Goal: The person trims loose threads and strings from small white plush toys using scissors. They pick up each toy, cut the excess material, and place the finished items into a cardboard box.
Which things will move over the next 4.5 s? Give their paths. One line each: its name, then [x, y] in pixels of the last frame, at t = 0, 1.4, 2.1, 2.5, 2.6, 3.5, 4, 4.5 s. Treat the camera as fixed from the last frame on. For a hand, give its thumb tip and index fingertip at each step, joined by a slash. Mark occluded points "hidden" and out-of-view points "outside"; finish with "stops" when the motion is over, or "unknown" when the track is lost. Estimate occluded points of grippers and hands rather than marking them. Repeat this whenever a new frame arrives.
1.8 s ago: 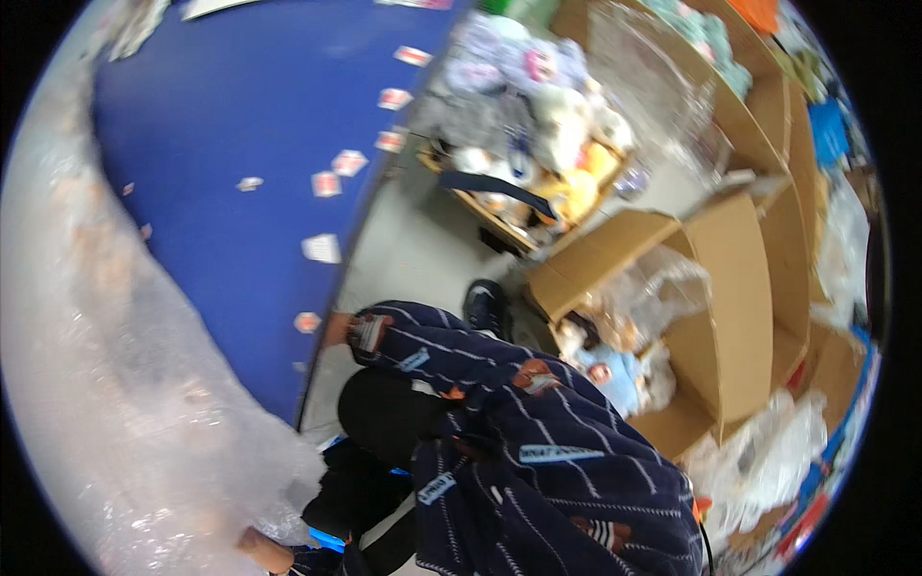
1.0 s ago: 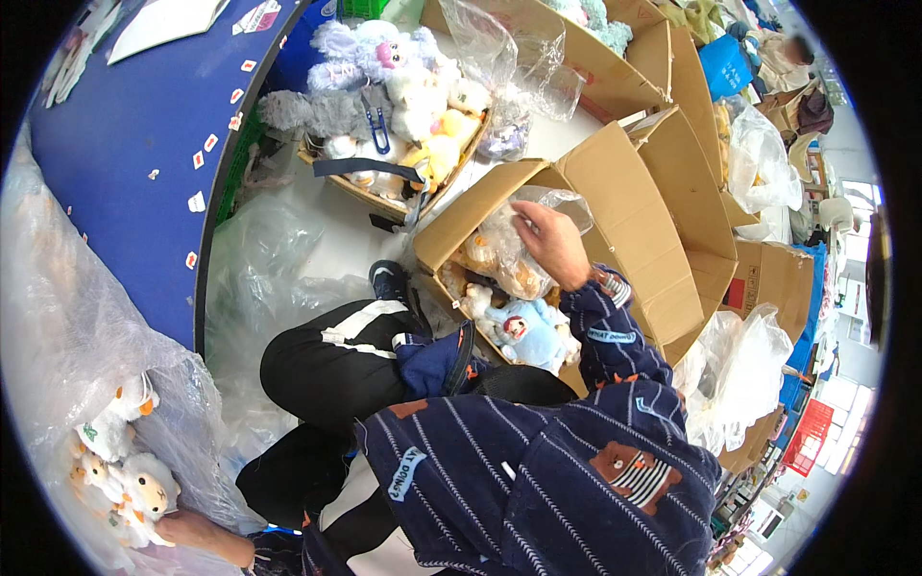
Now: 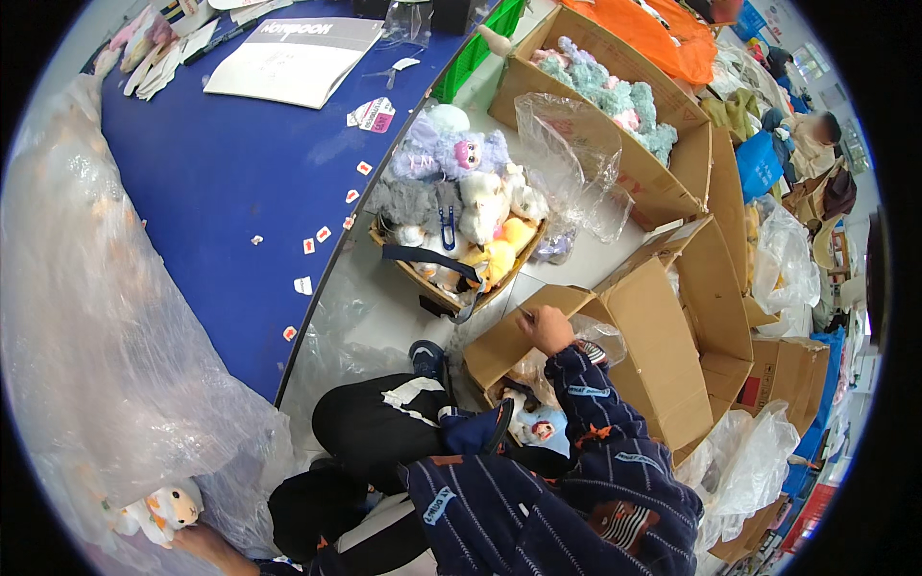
large clear plastic bag of plush toys: [101, 317] [30, 387] [28, 341] [31, 319] [19, 335] [62, 258] [63, 265] [70, 272]
left hand: [172, 508]/[165, 503] [60, 319]/[53, 305] [30, 397]/[31, 400] [57, 393]/[61, 401] [75, 365]/[79, 378] [253, 301]/[250, 298] [259, 306]/[258, 300] [266, 301]/[261, 299]
right hand: [517, 318]/[525, 318] [386, 411]/[381, 403] [377, 401]/[372, 393] [385, 380]/[378, 372] [393, 351]/[385, 342] [244, 21]/[252, 2] outside outside

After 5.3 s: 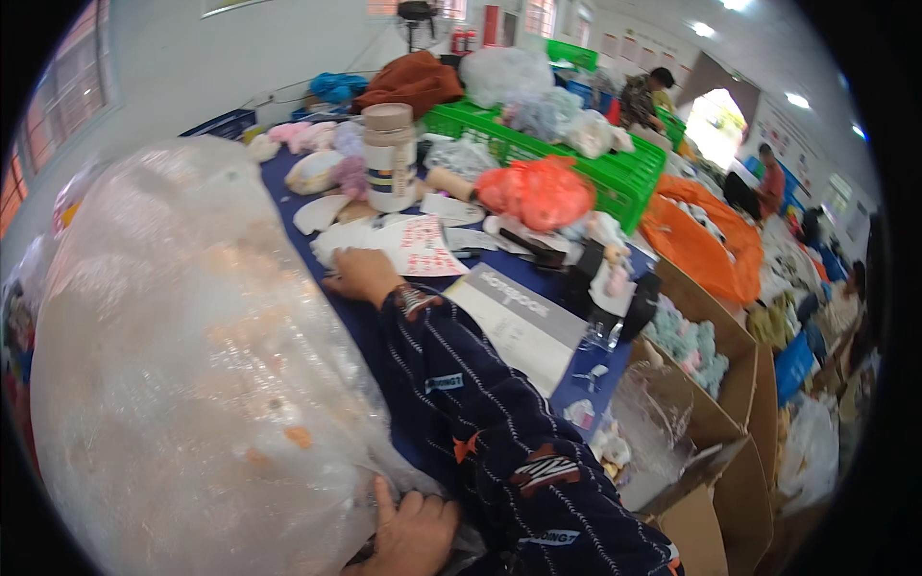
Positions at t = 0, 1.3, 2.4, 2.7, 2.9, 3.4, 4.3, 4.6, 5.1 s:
large clear plastic bag of plush toys: [202, 360] [223, 343] [199, 367] [220, 370] [229, 370] [231, 449] [219, 518] [201, 507] [185, 508]
small dark thread scissors: hidden [469, 164] [515, 176] [494, 208] [517, 327] [655, 415] [593, 508] [586, 381] [571, 333]
red plastic bag: [537, 192] [537, 192] [524, 204] [534, 211] stops
left hand: [454, 519]/[451, 513] [449, 521]/[440, 517] [457, 524]/[449, 517] [447, 521]/[443, 518] [442, 520]/[437, 516] [439, 506]/[436, 507] [382, 565]/[374, 568] [391, 555]/[382, 560] [400, 557]/[389, 560]
right hand: [325, 282]/[343, 264] [458, 161]/[458, 164] [504, 169]/[505, 176] [488, 208]/[491, 212] [499, 327]/[493, 318] [643, 419]/[637, 416] [578, 508]/[578, 501] [567, 392]/[565, 383] [552, 340]/[557, 328]

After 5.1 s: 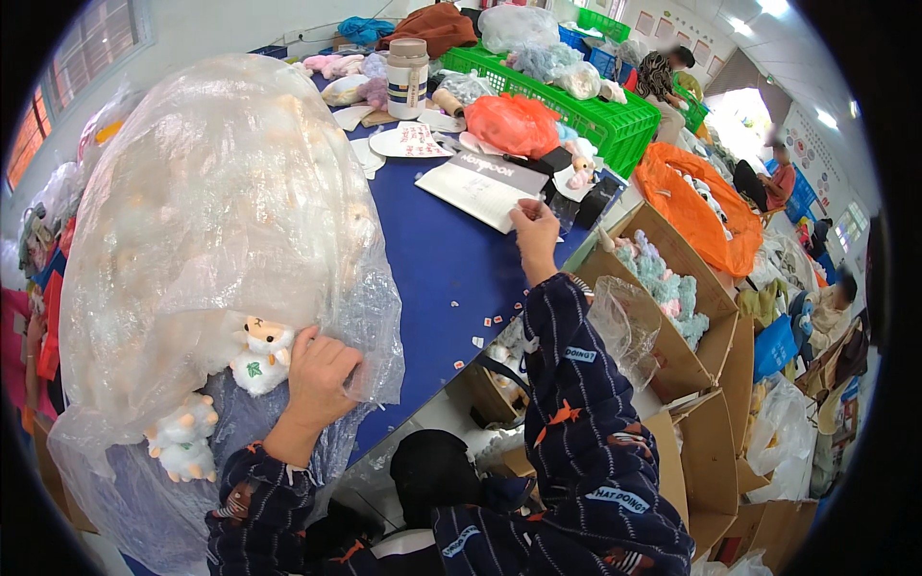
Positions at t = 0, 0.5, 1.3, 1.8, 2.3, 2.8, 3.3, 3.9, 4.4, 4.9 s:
large clear plastic bag of plush toys: [216, 238] [214, 235] [216, 239] [212, 263] [202, 283] [188, 271] stops
small dark thread scissors: [527, 210] [409, 270] [572, 260] [528, 221] [468, 171] [499, 369] [514, 403] [488, 436] [461, 440] [473, 433]
white and grey notebook: [481, 189] [431, 207] [509, 232] stops
yellow sheet of red stickers: hidden [458, 177] [458, 177] [438, 175] [436, 154] [455, 332] [458, 346] [423, 380] [403, 382] [412, 377]
white plush sheep with orange horns: [262, 356] [262, 356] [262, 356] [262, 356] [262, 356] [283, 384] [282, 365] [273, 427] [246, 439] [247, 444]
left hand: [364, 364]/[354, 364] [356, 365]/[346, 365] [362, 371]/[352, 371] [363, 376]/[360, 366] [368, 371]/[372, 353] [305, 420]/[281, 378] [292, 391]/[265, 351] [279, 431]/[280, 405] [284, 459]/[268, 436] [260, 399]/[249, 380]
right hand: [511, 213]/[517, 206] [422, 271]/[425, 268] [552, 267]/[557, 257] [444, 195]/[452, 187] [442, 178]/[446, 178] [484, 363]/[483, 356] [489, 393]/[488, 385] [457, 416]/[457, 411] [437, 423]/[434, 417] [447, 416]/[444, 411]

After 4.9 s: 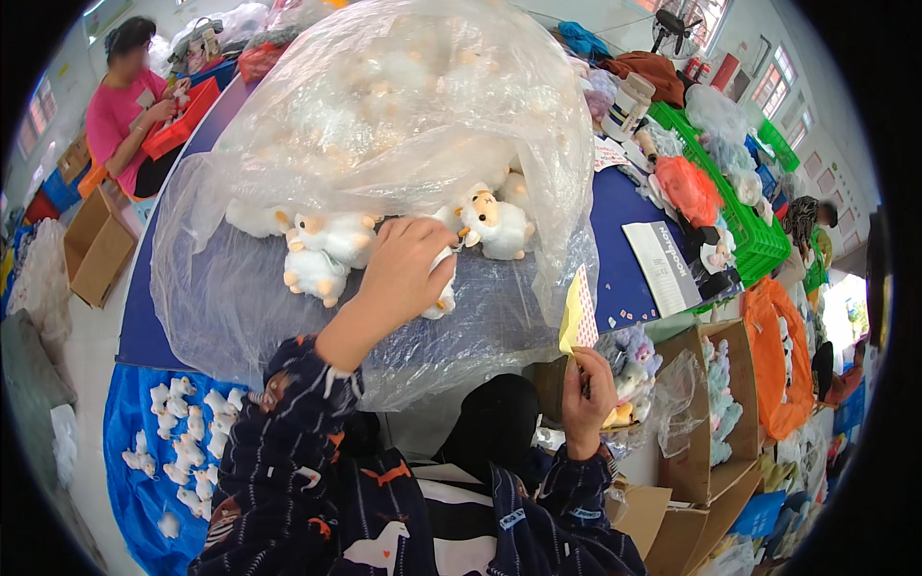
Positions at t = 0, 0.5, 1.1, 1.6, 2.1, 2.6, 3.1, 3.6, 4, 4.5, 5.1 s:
white plush sheep with orange horns: [435, 281] [426, 261] [426, 261] [426, 261] [426, 261] [420, 273] [418, 272] [389, 279] stops
white plush sheep with orange horns: [496, 225] [499, 230] [526, 262] [525, 271] [528, 298] stops
white plush sheep with orange horns: [314, 274] [314, 274] [314, 274] [314, 274] [314, 274] [314, 274] [314, 274] [314, 274] [327, 270] [300, 281] [293, 277]
left hand: [448, 261]/[449, 241] [479, 232]/[472, 232] [509, 278]/[510, 248] [508, 296]/[504, 259] [403, 319]/[395, 297] [407, 312]/[408, 307] [439, 329]/[438, 283] [389, 307]/[374, 264] [323, 283]/[300, 250] [301, 312]/[286, 259] [293, 308]/[275, 255]

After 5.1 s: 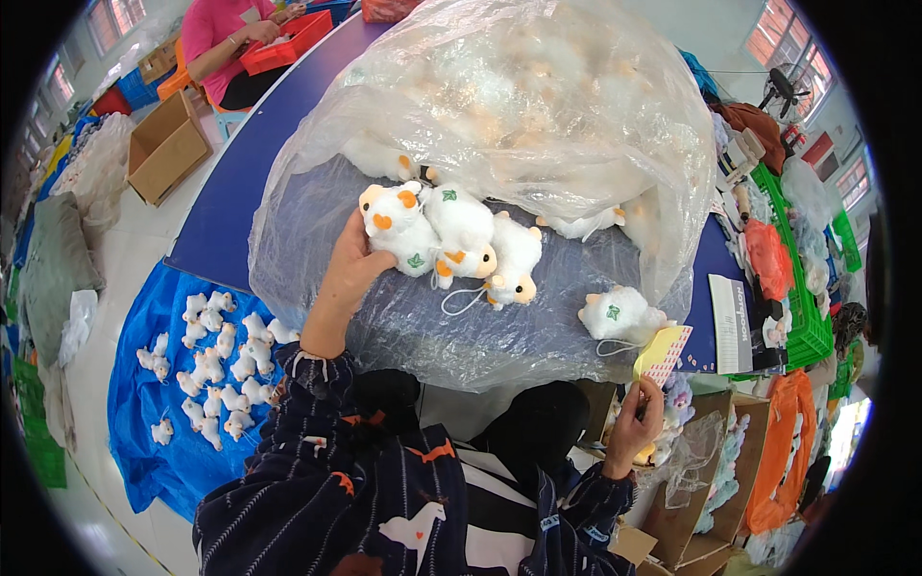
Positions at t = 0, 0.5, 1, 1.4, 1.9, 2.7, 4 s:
small dark thread scissors: [641, 406] [643, 416] [553, 417] [567, 392] [625, 408] [723, 345] [536, 379]
yellow sheet of red stickers: [661, 354] [666, 350] [553, 344] [552, 366] [554, 379] [724, 297] [695, 323]
white plush sheep with orange horns: [461, 232] [461, 232] [461, 232] [461, 232] [461, 232] [461, 232] [509, 284]
white plush sheep with orange horns: [399, 226] [392, 209] stops
left hand: [392, 258]/[385, 199] [440, 278]/[442, 243] [538, 343]/[547, 327] [546, 373]/[551, 360] [541, 380]/[559, 361] [418, 288]/[412, 265] [475, 338]/[488, 321]
right hand: [636, 386]/[640, 380] [638, 391]/[644, 386] [553, 403]/[559, 385] [566, 381]/[577, 357] [601, 388]/[608, 376] [734, 316]/[732, 325] [532, 357]/[536, 331]

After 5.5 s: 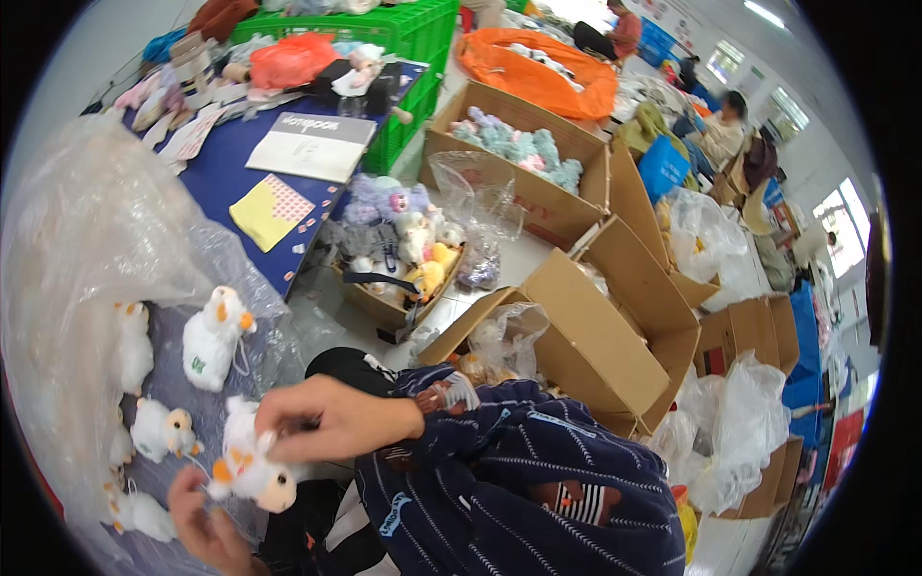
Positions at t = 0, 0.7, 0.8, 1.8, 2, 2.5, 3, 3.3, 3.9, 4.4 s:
small dark thread scissors: hidden [508, 252] [496, 250] [248, 416] [251, 411] [257, 418] [258, 408] [239, 391] [235, 385] [239, 408]
white plush sheep with orange horns: [163, 429] [158, 426] [159, 426] [203, 426] [206, 426] [206, 426] [210, 426] [217, 437] [232, 429] [237, 449]
white plush sheep with orange horns: [252, 458] [611, 271] [605, 278] hidden hidden hidden hidden hidden hidden hidden
left hand: [205, 505]/[187, 486] [178, 447]/[134, 425] [178, 446]/[136, 424] [245, 464]/[201, 454] [247, 466]/[200, 457] [233, 462]/[193, 444] [232, 462]/[212, 457] [219, 471]/[209, 462] [178, 485]/[165, 477] [264, 468]/[218, 450]
right hand: [282, 454]/[274, 438] [504, 228]/[500, 223] [475, 237]/[470, 231] [236, 444]/[228, 416] [237, 440]/[228, 411] [245, 445]/[233, 418] [244, 437]/[240, 416] [225, 422]/[215, 400] [225, 409]/[224, 401] [227, 428]/[226, 423]

